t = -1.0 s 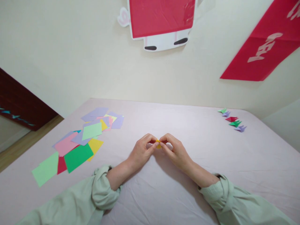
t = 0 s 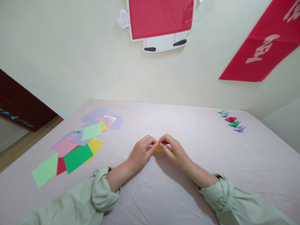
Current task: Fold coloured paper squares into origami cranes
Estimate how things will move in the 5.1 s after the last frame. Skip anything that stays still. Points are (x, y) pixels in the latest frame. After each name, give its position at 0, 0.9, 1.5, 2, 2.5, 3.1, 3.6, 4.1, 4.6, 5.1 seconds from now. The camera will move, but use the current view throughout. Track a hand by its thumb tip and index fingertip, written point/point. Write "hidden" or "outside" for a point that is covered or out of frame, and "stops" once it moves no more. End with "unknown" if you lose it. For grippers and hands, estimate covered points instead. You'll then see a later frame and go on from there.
yellow folded origami paper: (158, 147) (159, 143) (158, 144) (157, 140) (158, 142) (157, 141) (156, 142) (156, 138) stops
left hand: (158, 144)/(158, 148) (158, 143)/(158, 147) (157, 141)/(155, 144) (157, 141)/(156, 142) (158, 143)/(158, 143) (157, 141)/(156, 144) (159, 142)/(155, 146) (161, 143)/(158, 145) (161, 142)/(158, 146) (157, 137)/(154, 145)
right hand: (160, 144)/(159, 146) (161, 144)/(160, 138) (160, 142)/(163, 145) (161, 142)/(163, 141) (162, 141)/(162, 143) (160, 143)/(162, 147) (161, 141)/(161, 148) (161, 139)/(162, 144) (160, 141)/(162, 146) (160, 142)/(163, 151)

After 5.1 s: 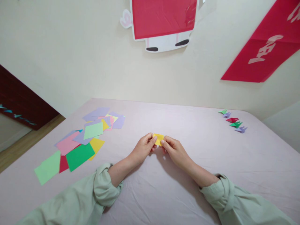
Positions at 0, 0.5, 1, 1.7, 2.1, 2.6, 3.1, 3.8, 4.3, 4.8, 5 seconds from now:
yellow folded origami paper: (159, 139) (157, 143) (159, 138) (158, 139) (158, 139) (160, 139) (158, 142) (158, 147) (159, 139) stops
left hand: (159, 137)/(155, 144) (156, 134)/(157, 145) (158, 142)/(158, 143) (157, 143)/(152, 146) (157, 143)/(153, 147) (161, 143)/(158, 137) (160, 143)/(158, 145) (159, 138)/(156, 146) (159, 143)/(157, 143) (159, 143)/(157, 144) (159, 144)/(159, 146)
right hand: (161, 141)/(164, 150) (161, 141)/(164, 151) (163, 138)/(163, 145) (162, 141)/(163, 138) (161, 142)/(159, 144) (161, 142)/(161, 144) (160, 144)/(161, 147) (160, 142)/(163, 151) (165, 137)/(162, 139) (162, 141)/(161, 143) (162, 142)/(161, 144)

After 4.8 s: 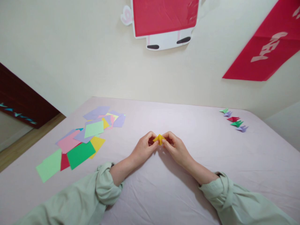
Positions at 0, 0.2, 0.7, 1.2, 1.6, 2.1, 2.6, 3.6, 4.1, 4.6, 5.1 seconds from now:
yellow folded origami paper: (159, 139) (160, 140) (160, 142) (161, 140) (160, 138) (160, 137) (161, 135) (159, 140) (161, 138) (163, 145) (162, 144)
left hand: (159, 142)/(157, 142) (160, 143)/(160, 145) (159, 143)/(160, 147) (159, 142)/(160, 147) (159, 140)/(156, 144) (158, 140)/(159, 139) (156, 137)/(156, 139) (157, 139)/(154, 138) (158, 142)/(157, 135) (160, 150)/(164, 148) (159, 149)/(160, 148)
right hand: (162, 140)/(161, 142) (162, 140)/(161, 143) (163, 141)/(162, 143) (163, 140)/(162, 134) (163, 141)/(162, 135) (165, 139)/(165, 139) (166, 139)/(166, 140) (164, 139)/(164, 140) (166, 138)/(164, 132) (168, 143)/(166, 139) (169, 146)/(164, 145)

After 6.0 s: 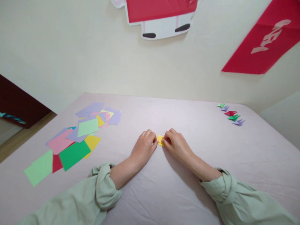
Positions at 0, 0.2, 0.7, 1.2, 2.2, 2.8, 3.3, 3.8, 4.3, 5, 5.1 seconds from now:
left hand: (156, 141)/(156, 143) (156, 144)/(158, 143) (159, 155)/(160, 143) (159, 159)/(158, 144) (163, 158)/(162, 143) (163, 158)/(162, 144) (162, 159)/(162, 144) (156, 155)/(156, 146) (161, 156)/(162, 146) (154, 140)/(162, 134) (153, 140)/(162, 137)
right hand: (165, 140)/(165, 143) (165, 139)/(165, 142) (165, 140)/(164, 142) (165, 139)/(164, 141) (165, 139)/(164, 141) (171, 146)/(163, 144) (166, 150)/(162, 146) (168, 148)/(166, 148) (168, 149)/(166, 149) (168, 149)/(163, 146) (169, 149)/(163, 146)

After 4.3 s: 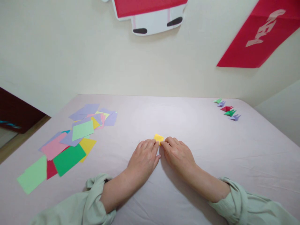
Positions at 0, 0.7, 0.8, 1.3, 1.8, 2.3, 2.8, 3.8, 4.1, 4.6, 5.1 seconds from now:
left hand: (158, 156)/(160, 145) (151, 140)/(159, 134) (150, 140)/(159, 136) (151, 144)/(160, 142) (153, 144)/(154, 146) (152, 142)/(155, 143) (154, 140)/(154, 142) stops
right hand: (166, 148)/(164, 149) (166, 148)/(160, 145) (166, 148)/(161, 146) (164, 150)/(158, 146) (164, 150)/(157, 146) (162, 151)/(157, 147) (162, 151)/(156, 148) (162, 153)/(155, 149) (161, 155)/(156, 151) stops

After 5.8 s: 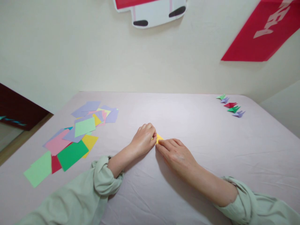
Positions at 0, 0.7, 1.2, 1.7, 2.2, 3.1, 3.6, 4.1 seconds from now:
left hand: (154, 136)/(155, 138) (155, 136)/(155, 137) (151, 142)/(155, 141) (149, 145)/(155, 140) (147, 144)/(157, 140) (148, 141)/(157, 140) (146, 144)/(157, 140) (147, 147)/(157, 140)
right hand: (161, 151)/(158, 148) (161, 151)/(157, 148) (160, 151)/(158, 149) (161, 151)/(158, 148) (161, 151)/(157, 147) (162, 149)/(157, 148) (166, 152)/(160, 153) (166, 146)/(158, 143)

